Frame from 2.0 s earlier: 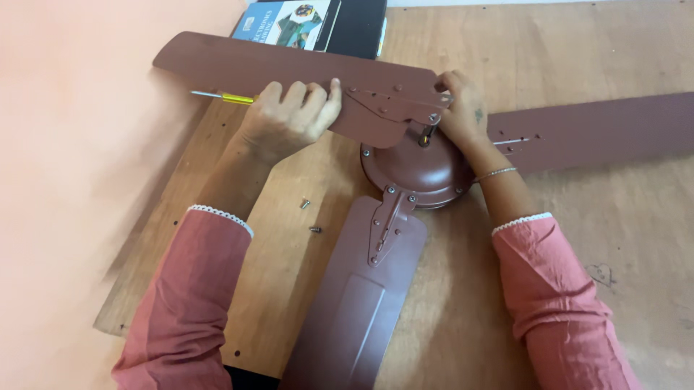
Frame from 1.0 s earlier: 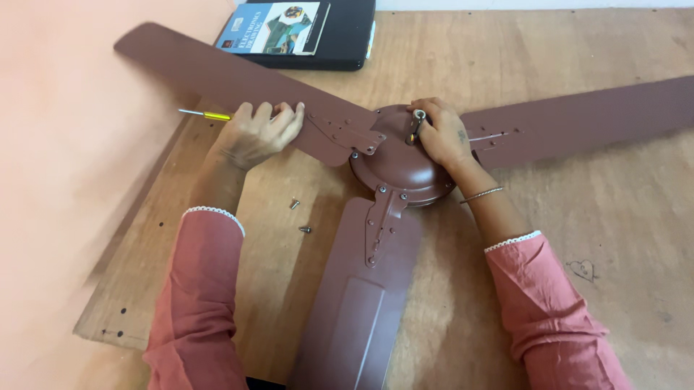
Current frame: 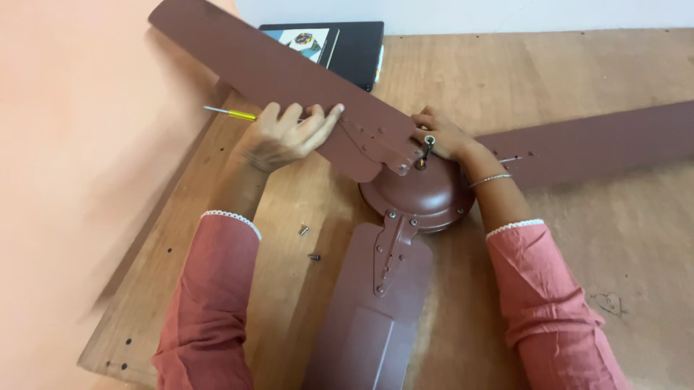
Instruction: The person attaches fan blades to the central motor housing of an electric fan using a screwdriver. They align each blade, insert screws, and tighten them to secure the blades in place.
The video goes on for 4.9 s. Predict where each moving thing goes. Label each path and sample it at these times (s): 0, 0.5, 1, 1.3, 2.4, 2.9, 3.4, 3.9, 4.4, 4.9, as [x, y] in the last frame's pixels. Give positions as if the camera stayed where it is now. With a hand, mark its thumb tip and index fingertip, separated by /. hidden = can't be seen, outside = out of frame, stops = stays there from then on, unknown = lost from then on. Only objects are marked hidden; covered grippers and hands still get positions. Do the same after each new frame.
single brown fan blade: [284, 85] [295, 111] [255, 168] [248, 176] [241, 191] [241, 191] [272, 157] stops
brown fan motor with two blades: [418, 182] [416, 177] [416, 177] [416, 182] [411, 189] [417, 194] [443, 160] [414, 149] [365, 100] [378, 161]
yellow screwdriver: [241, 115] [254, 128] [210, 186] [217, 204] [197, 242] [196, 266] [258, 389] [281, 383] [418, 330] [290, 192]
left hand: [310, 122]/[336, 104] [320, 136]/[341, 119] [274, 181]/[291, 159] [275, 196]/[292, 175] [254, 217]/[260, 196] [237, 218]/[240, 196] outside/[274, 341] outside outside/[496, 379] [303, 181]/[302, 178]
right hand: [411, 132]/[408, 125] [465, 89]/[470, 97] outside outside outside outside [301, 342]/[339, 332] [370, 292]/[386, 278] [425, 300]/[439, 290] [440, 187]/[445, 175]

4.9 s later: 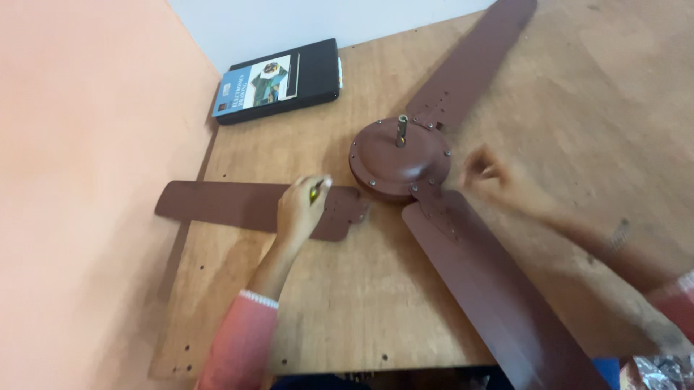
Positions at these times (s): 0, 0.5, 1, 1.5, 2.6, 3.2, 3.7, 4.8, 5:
single brown fan blade: [260, 207] [260, 207] [260, 207] [260, 207] [260, 207] [260, 207] [260, 207] [301, 157] [305, 150]
brown fan motor with two blades: [399, 158] [420, 167] [420, 174] [423, 201] [414, 148] [418, 134] stops
yellow screwdriver: [314, 193] [360, 154] [360, 171] [354, 222] [375, 221] [374, 213] [281, 168] [233, 198] [233, 168]
left hand: [327, 182]/[325, 178] [388, 150]/[375, 165] [390, 166]/[363, 186] [390, 212]/[369, 218] [389, 165]/[381, 169] [388, 157]/[386, 170] [296, 155]/[296, 151] [300, 163]/[279, 142] [302, 182]/[289, 137]
right hand: [462, 181]/[465, 169] [465, 136]/[467, 141] [460, 140]/[460, 140] [451, 149]/[450, 141] [401, 110]/[395, 107] [419, 94]/[420, 92] [386, 204]/[387, 189] [376, 210]/[355, 200] [388, 195]/[371, 181]

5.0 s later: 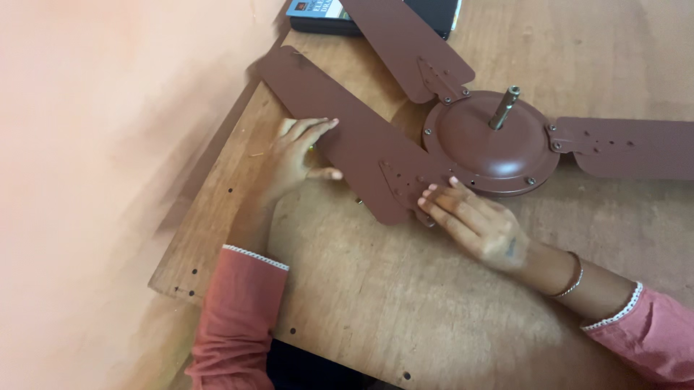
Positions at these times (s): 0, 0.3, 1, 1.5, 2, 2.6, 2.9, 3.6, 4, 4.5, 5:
single brown fan blade: [349, 138] [363, 129] [332, 124] [345, 131] [334, 135] [330, 147] [334, 148] [337, 155] [337, 158] [345, 170] [348, 170]
yellow screwdriver: [267, 153] [261, 137] [278, 149] [281, 151] [286, 163] [271, 189] [270, 189] [279, 198] [282, 201] [300, 204] [306, 206]
left hand: [343, 177]/[334, 121] [336, 156]/[339, 118] [342, 154]/[365, 128] [341, 151]/[368, 126] [342, 152]/[382, 129] [326, 167]/[340, 134] [331, 169]/[336, 152] [335, 180]/[361, 153] [337, 185]/[355, 160] [349, 188]/[391, 162] [348, 189]/[395, 164]
right hand: [447, 213]/[430, 195] [469, 180]/[455, 170] [353, 228]/[340, 197] [379, 229]/[389, 215] [444, 211]/[455, 242] [485, 209]/[492, 166] [489, 192]/[484, 158] [483, 190]/[487, 167] [518, 112]/[539, 97] [487, 77]/[500, 90] [484, 74]/[490, 98]

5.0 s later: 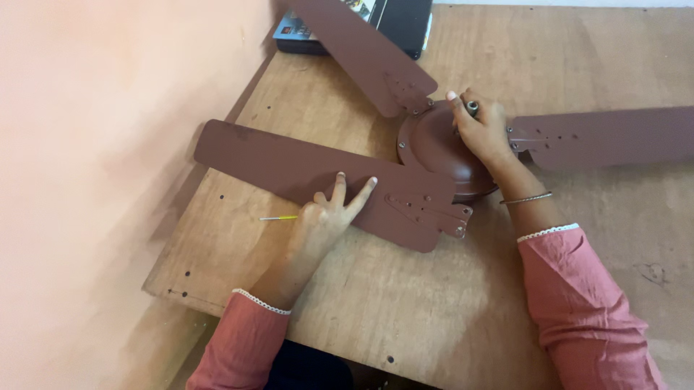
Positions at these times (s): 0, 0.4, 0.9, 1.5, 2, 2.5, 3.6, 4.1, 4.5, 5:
single brown fan blade: [329, 184] [333, 180] [330, 217] [332, 255] [320, 251] [336, 254] [320, 253] [322, 256] [335, 255] [348, 255]
brown fan motor with two blades: [453, 148] [452, 149] [451, 150] [451, 149] [453, 153] [458, 149] [443, 135] stops
yellow screwdriver: [287, 218] [292, 216] [302, 259] [286, 277] [288, 282] [301, 283] [305, 295] [313, 298] [322, 308] [334, 307]
left hand: [329, 201]/[372, 178] [330, 200]/[374, 175] [349, 234]/[367, 199] [351, 282]/[390, 272] [348, 282]/[374, 257] [366, 283]/[409, 277] [343, 261]/[354, 220] [348, 258]/[360, 218] [357, 269]/[368, 226] [373, 269]/[379, 232]
right hand: [449, 96]/[457, 117] [448, 90]/[454, 115] [441, 98]/[457, 115] [441, 99]/[452, 120] [451, 100]/[459, 122] [452, 97]/[468, 112] [441, 192]/[447, 165] [450, 184]/[442, 163] [445, 182]/[444, 162] [444, 191]/[424, 172]

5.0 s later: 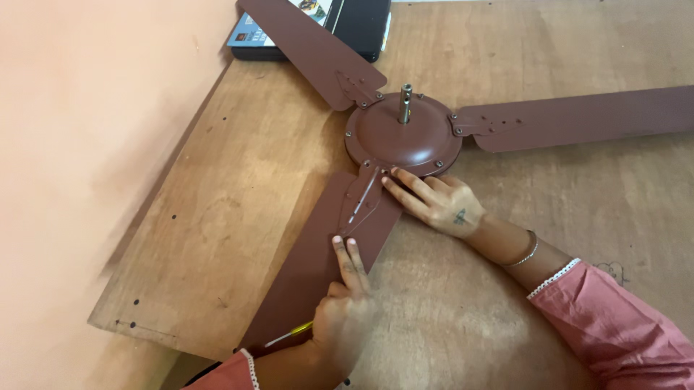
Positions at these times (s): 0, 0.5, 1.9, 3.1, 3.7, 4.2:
single brown fan blade: [314, 271] [330, 269] [340, 281] stops
yellow screwdriver: [300, 328] [287, 296] [298, 235] [298, 235] [298, 237] [312, 213]
small metal screw: hidden hidden [477, 188] hidden [404, 174] [387, 168]
left hand: [342, 283]/[346, 244] [388, 293]/[361, 232] [394, 225]/[376, 170] [395, 228]/[376, 173] [393, 229]/[376, 173] [382, 181]/[379, 160]
right hand: [411, 196]/[387, 178] [414, 199]/[395, 172] [473, 168]/[458, 175] [492, 201]/[478, 187] [411, 179]/[413, 164] [395, 174]/[394, 159]

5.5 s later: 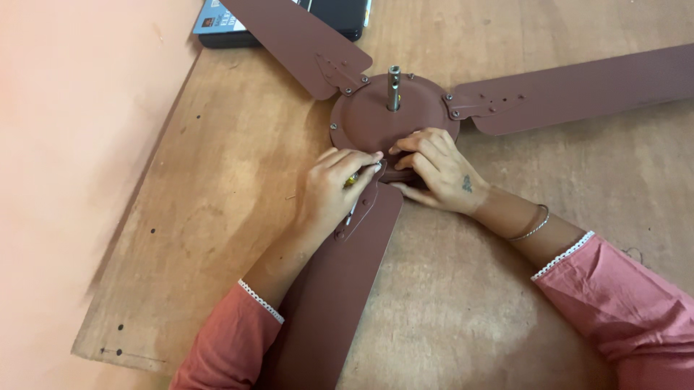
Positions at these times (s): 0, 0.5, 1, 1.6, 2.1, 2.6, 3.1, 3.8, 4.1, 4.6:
yellow screwdriver: [349, 181] [355, 183] [293, 186] [289, 178] [292, 178] [295, 176] [297, 176] [339, 176] [295, 182] [294, 187]
left hand: [378, 168]/[375, 157] [382, 172]/[381, 163] [370, 170]/[379, 156] [370, 159]/[369, 149] [376, 165]/[374, 154] [366, 173]/[376, 153] [365, 168]/[378, 157] [373, 166]/[370, 154] [377, 169]/[382, 160] [383, 169]/[380, 165]
right hand: [396, 186]/[404, 165] [392, 187]/[400, 164] [394, 186]/[397, 161] [398, 188]/[402, 169] [396, 185]/[393, 161] [394, 186]/[389, 161] [394, 186]/[394, 168] [392, 187]/[392, 167] [391, 187]/[391, 162] [376, 241]/[381, 243]

